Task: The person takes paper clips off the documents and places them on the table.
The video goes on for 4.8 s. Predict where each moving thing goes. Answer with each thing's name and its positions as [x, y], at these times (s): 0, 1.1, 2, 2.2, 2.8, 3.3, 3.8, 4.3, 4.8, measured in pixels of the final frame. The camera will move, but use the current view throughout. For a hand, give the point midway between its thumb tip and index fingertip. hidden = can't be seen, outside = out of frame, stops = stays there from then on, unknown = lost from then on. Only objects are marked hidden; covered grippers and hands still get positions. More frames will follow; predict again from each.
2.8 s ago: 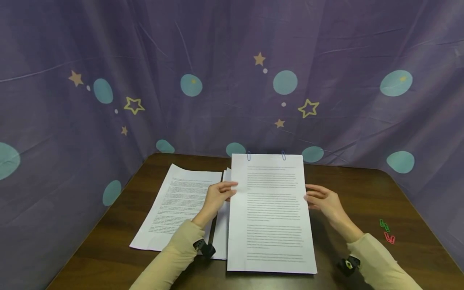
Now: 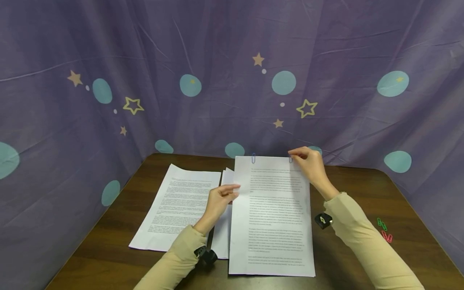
blue paper clip: [291, 158] [303, 163] [331, 185] [337, 191] [358, 205] [375, 221] [387, 236] [393, 244] [394, 246]
right hand: [286, 154] [300, 159] [328, 179] [334, 185] [355, 200] [371, 217] [385, 233] [390, 241] unknown

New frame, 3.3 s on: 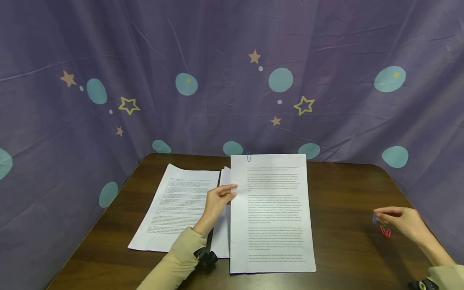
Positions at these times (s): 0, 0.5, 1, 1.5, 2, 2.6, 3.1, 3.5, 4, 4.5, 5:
blue paper clip: [375, 218] [387, 233] [392, 240] [393, 242] stops
right hand: [370, 214] [383, 229] [389, 237] unknown

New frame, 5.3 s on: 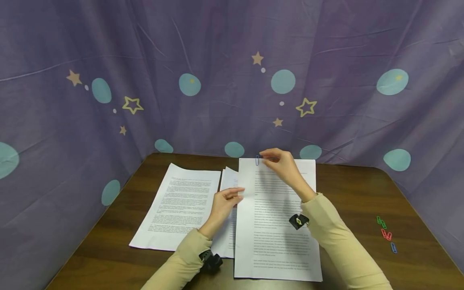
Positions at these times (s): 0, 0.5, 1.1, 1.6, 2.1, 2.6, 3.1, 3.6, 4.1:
blue paper clip: [257, 160] [258, 161] [259, 163] [259, 161] [269, 160] [281, 165] [296, 175] [314, 185] [333, 198]
right hand: [256, 157] [255, 157] [254, 158] [256, 155] [265, 155] [278, 160] [293, 169] [309, 179] [329, 193]

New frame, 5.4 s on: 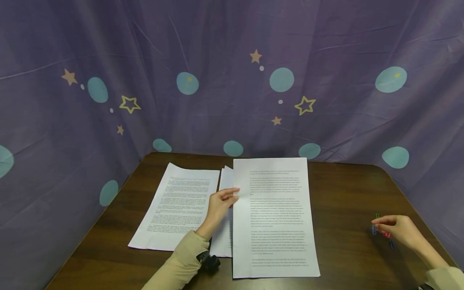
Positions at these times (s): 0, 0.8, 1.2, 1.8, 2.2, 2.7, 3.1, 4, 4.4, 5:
stack of printed white papers: [273, 214] [274, 215] [274, 214] [273, 214] [273, 214] [273, 215] [277, 214] [304, 212] [316, 212] [323, 212]
blue paper clip: [374, 230] [383, 240] [382, 241] stops
left hand: [233, 193] [233, 193] [233, 193] [233, 193] [233, 193] [233, 193] [236, 192] [262, 190] [274, 189] [282, 191]
right hand: [369, 225] [379, 236] [378, 236] [354, 221] [336, 215] [317, 213] [311, 216] [337, 217] [348, 216] [353, 217]

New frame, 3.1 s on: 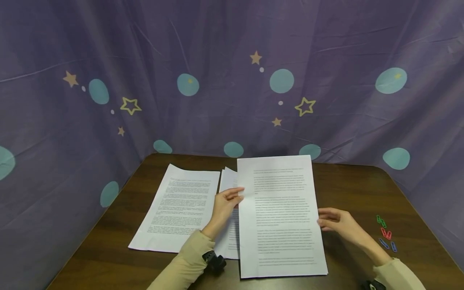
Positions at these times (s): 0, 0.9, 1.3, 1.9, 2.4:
stack of printed white papers: [279, 213] [307, 211] [319, 212] [326, 212] hidden
left hand: [238, 192] [264, 189] [276, 189] [284, 192] unknown
right hand: [313, 216] [339, 216] [351, 215] [356, 217] unknown

